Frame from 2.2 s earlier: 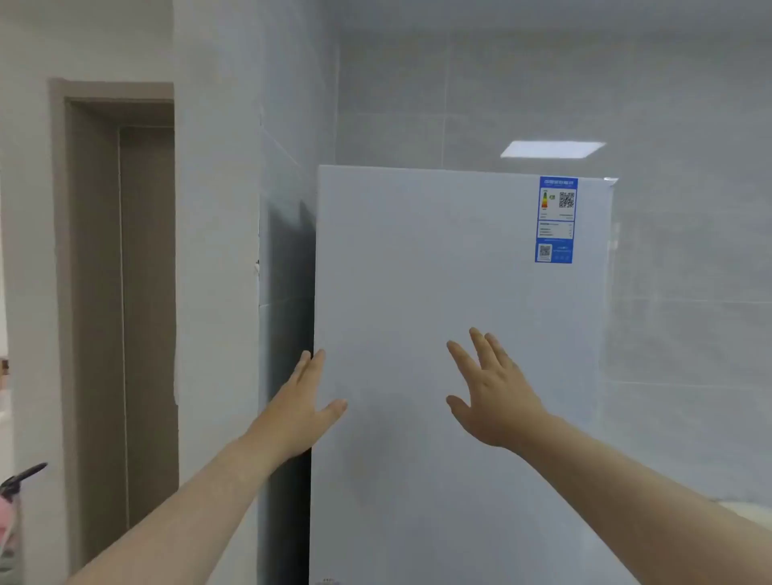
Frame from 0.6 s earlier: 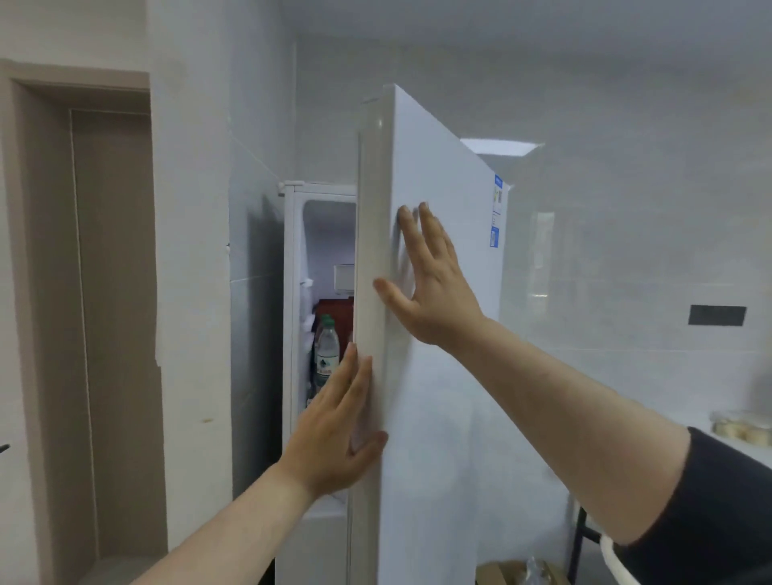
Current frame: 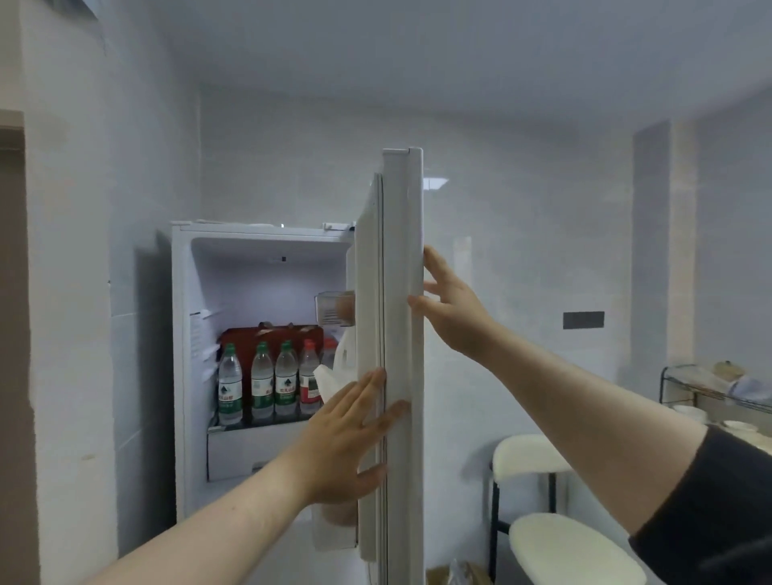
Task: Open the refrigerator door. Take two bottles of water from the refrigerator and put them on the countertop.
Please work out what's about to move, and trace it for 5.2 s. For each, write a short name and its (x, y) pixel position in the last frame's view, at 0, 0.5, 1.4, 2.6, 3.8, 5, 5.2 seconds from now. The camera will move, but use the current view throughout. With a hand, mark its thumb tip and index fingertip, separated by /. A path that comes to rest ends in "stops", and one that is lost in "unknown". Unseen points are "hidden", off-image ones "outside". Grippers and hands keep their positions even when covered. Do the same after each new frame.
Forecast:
white refrigerator door: (386, 374) (441, 374) (471, 356) stops
green-capped water bottle: (229, 386) (229, 386) (229, 386) (229, 386) (233, 377) (340, 365) (417, 386)
green-capped water bottle: (262, 384) (262, 384) (262, 384) (262, 384) (266, 373) (412, 381) (521, 412)
left hand: (388, 465)/(404, 395) (495, 441)/(509, 387) (210, 282)/(169, 225) (236, 343)/(214, 329) (248, 375)/(234, 357) (354, 365)/(358, 322) (439, 383)/(437, 320)
right hand: (411, 295)/(413, 243) (518, 275)/(515, 261) (376, 298)/(389, 250) (267, 347)/(284, 332) (258, 374)/(267, 354) (390, 371)/(414, 335) (492, 396)/(516, 356)

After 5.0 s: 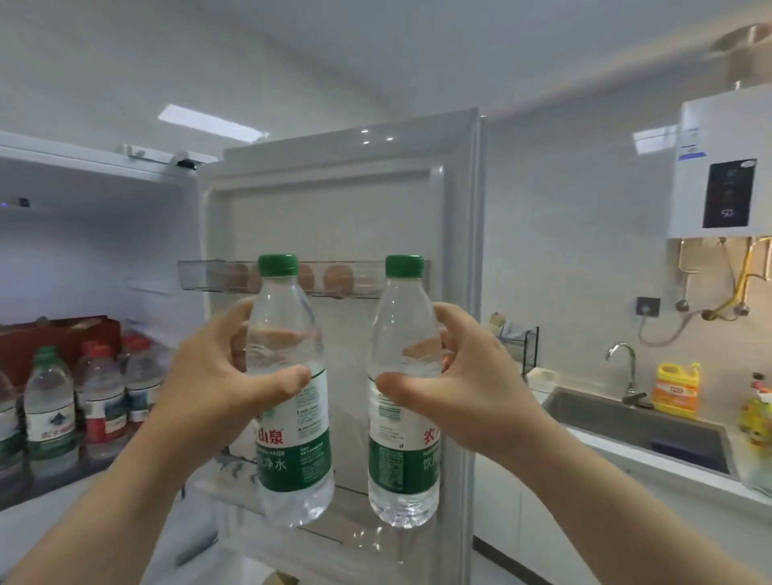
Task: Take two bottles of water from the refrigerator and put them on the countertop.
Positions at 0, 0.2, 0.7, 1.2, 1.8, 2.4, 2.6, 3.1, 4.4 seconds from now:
green-capped water bottle: (288, 392) (505, 412) (743, 398) (631, 355) (573, 326) (500, 324) (487, 330) (472, 356) (480, 333)
green-capped water bottle: (404, 392) (618, 413) outside (718, 366) (611, 328) (528, 321) (511, 328) (489, 359) (492, 338)
left hand: (306, 385)/(294, 308) (498, 393)/(472, 296) (761, 396)/(734, 335) (643, 358)/(632, 325) (574, 330)/(563, 308) (505, 327)/(492, 315) (492, 334)/(485, 327) (477, 360)/(469, 352) (470, 320)/(459, 311)
right hand: (381, 385)/(397, 321) (576, 396)/(591, 337) outside (699, 365)/(714, 337) (599, 328)/(608, 312) (521, 325)/(525, 315) (506, 333)/(509, 324) (485, 361)/(489, 355) (486, 322)/(490, 313)

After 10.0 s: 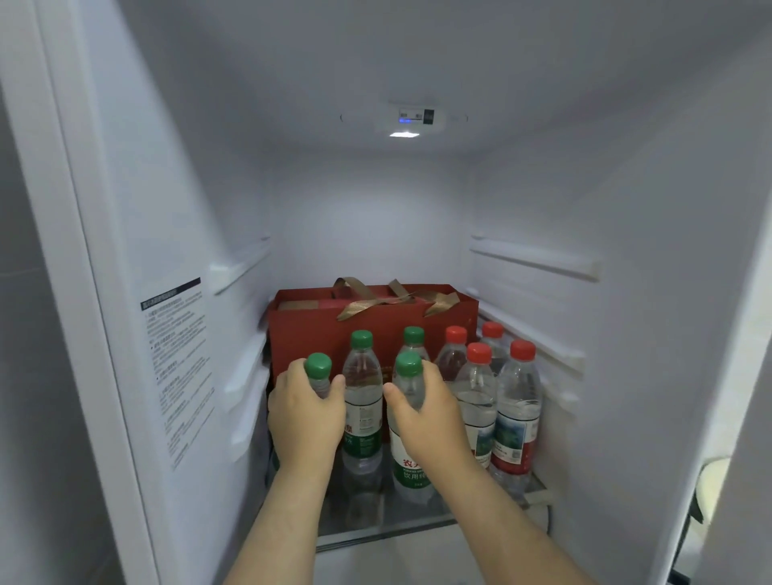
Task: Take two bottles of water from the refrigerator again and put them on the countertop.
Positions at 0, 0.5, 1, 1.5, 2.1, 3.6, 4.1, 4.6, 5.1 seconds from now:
green-capped water bottle: (314, 422) (335, 420) outside hidden hidden hidden outside outside outside
green-capped water bottle: (410, 428) (447, 463) hidden hidden hidden hidden hidden outside outside
left hand: (338, 376)/(319, 368) (357, 353)/(342, 345) outside/(745, 439) unknown
right hand: (383, 382)/(402, 356) (435, 379)/(434, 353) unknown

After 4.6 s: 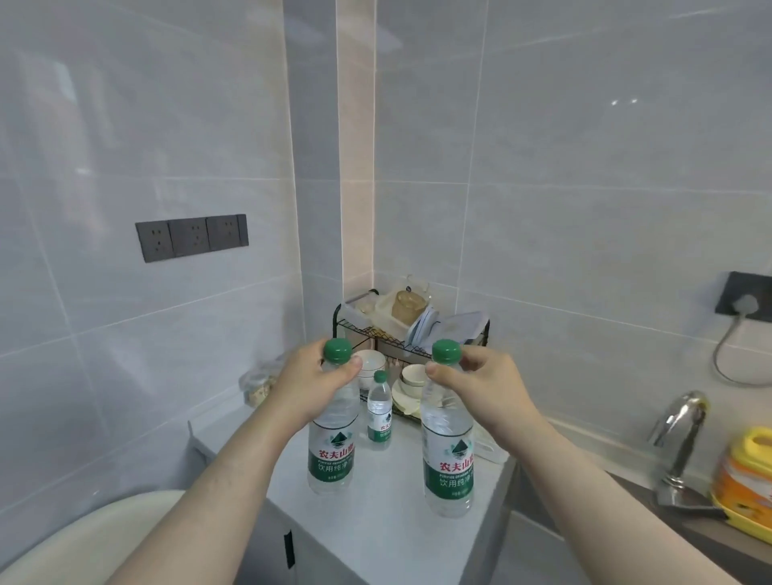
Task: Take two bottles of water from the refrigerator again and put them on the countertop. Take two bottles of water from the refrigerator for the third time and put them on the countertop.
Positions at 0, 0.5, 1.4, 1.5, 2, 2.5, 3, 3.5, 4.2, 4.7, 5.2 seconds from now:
green-capped water bottle: (334, 416) (331, 378) (334, 398) (333, 398) (342, 399) (342, 399) (342, 399) hidden hidden hidden hidden
green-capped water bottle: (448, 428) (381, 390) (361, 412) (361, 413) (369, 404) (369, 404) (369, 404) hidden hidden hidden hidden
left hand: (362, 357)/(355, 358) (342, 367)/(335, 365) (347, 398)/(342, 387) (347, 398)/(342, 386) (316, 319)/(307, 300) (255, 293)/(229, 263) outside unknown
right hand: (425, 368)/(428, 360) (370, 374)/(375, 371) (358, 402)/(367, 397) (357, 402)/(368, 396) (346, 338)/(359, 320) (312, 294)/(313, 270) (222, 410)/(164, 319) unknown

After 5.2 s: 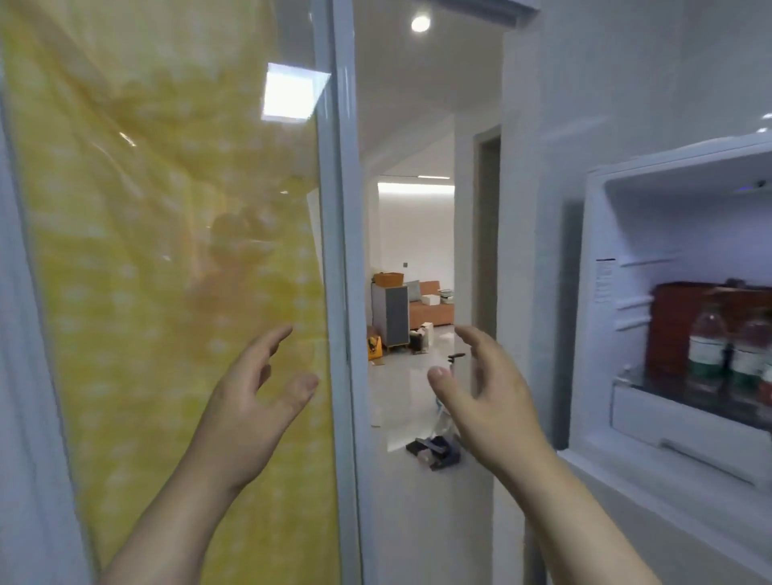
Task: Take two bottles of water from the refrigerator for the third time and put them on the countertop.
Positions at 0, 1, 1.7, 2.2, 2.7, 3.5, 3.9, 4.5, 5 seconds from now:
green-capped water bottle: (707, 347) (707, 347) (705, 340) (687, 339) (673, 336) (678, 328) (688, 292) (689, 270) outside
green-capped water bottle: (750, 355) (750, 355) (750, 355) (752, 349) (751, 354) (740, 339) (745, 296) outside outside
left hand: (308, 378)/(293, 322) (588, 304)/(587, 285) (724, 335)/(700, 321) (701, 347)/(685, 337) (688, 343)/(673, 332) (691, 332)/(681, 334) (701, 300)/(699, 294) (685, 286)/(707, 273) (691, 322)/(764, 313)
right hand: (437, 368)/(450, 315) (657, 317)/(696, 303) (730, 319)/(765, 308) (724, 328)/outside (728, 339)/(770, 327) (706, 324)/(736, 329) (700, 290)/(732, 284) (706, 294)/(739, 285) (683, 326)/(765, 324)

